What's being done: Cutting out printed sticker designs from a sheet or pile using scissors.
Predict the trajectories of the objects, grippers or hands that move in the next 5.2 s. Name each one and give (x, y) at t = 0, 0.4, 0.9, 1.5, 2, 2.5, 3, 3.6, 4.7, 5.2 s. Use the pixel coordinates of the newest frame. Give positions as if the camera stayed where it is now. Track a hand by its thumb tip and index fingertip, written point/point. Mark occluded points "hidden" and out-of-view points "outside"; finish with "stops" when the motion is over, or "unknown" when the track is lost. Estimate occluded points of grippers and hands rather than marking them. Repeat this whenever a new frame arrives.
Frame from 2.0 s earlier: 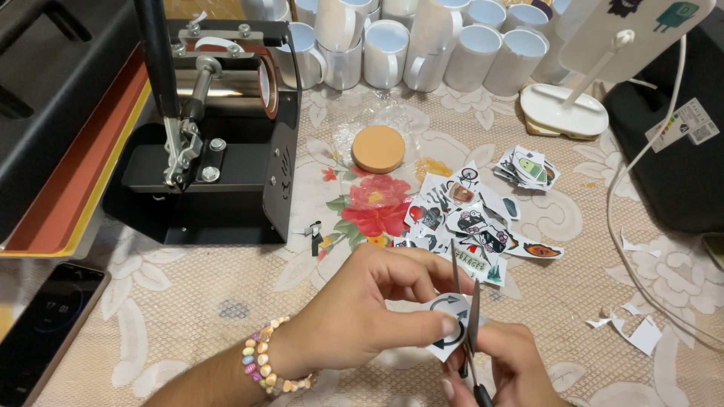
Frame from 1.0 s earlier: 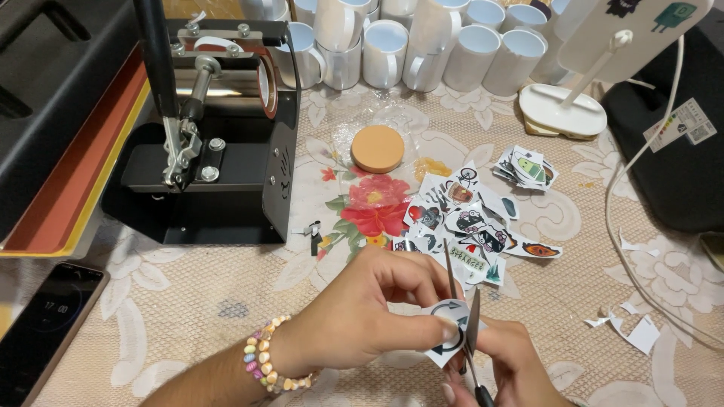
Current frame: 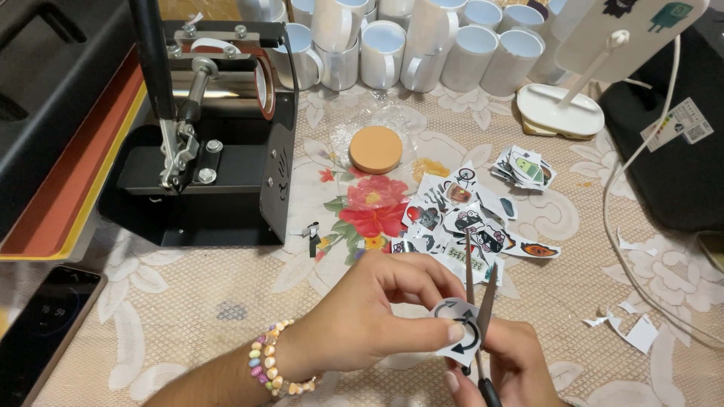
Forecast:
black-handled scissors: (478, 339) (478, 340) (483, 338) (484, 344) (480, 348) (498, 338) (495, 346) (493, 341) (486, 333) (492, 338)
paper sticker with circular arrows: (457, 329) (455, 327) (458, 325) (458, 334) (450, 338) (466, 327) (464, 328) (461, 324) (449, 303) (453, 306)
left hand: (463, 333)/(441, 333) (461, 332)/(445, 329) (463, 331)/(453, 323) (464, 330)/(446, 336) (451, 335)/(434, 337) (475, 334)/(471, 314) (468, 325)/(467, 324) (466, 321)/(454, 318) (458, 303)/(450, 301) (466, 315)/(467, 298)
right hand: (451, 367)/(462, 314) (448, 366)/(447, 321) (449, 361)/(451, 329) (456, 373)/(487, 321) (443, 367)/(466, 382) (463, 363)/(496, 320) (459, 369)/(483, 321) (454, 368)/(476, 377) (449, 370)/(473, 382) (449, 375)/(474, 384)

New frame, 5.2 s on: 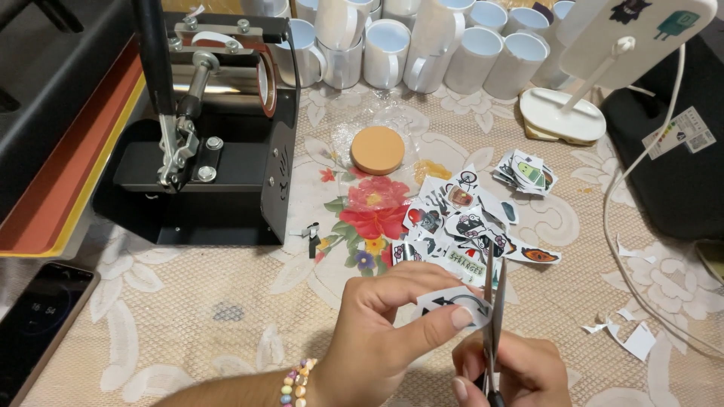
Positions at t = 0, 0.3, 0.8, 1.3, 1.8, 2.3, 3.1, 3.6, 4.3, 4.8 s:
left hand: (468, 317)/(469, 300) (476, 329)/(473, 317) (472, 324)/(462, 315) (465, 316)/(454, 314) (465, 312)/(465, 304) (470, 320)/(470, 311) (472, 327)/(461, 333) (466, 326)/(466, 320) (467, 313)/(459, 328) (468, 311)/(459, 335)

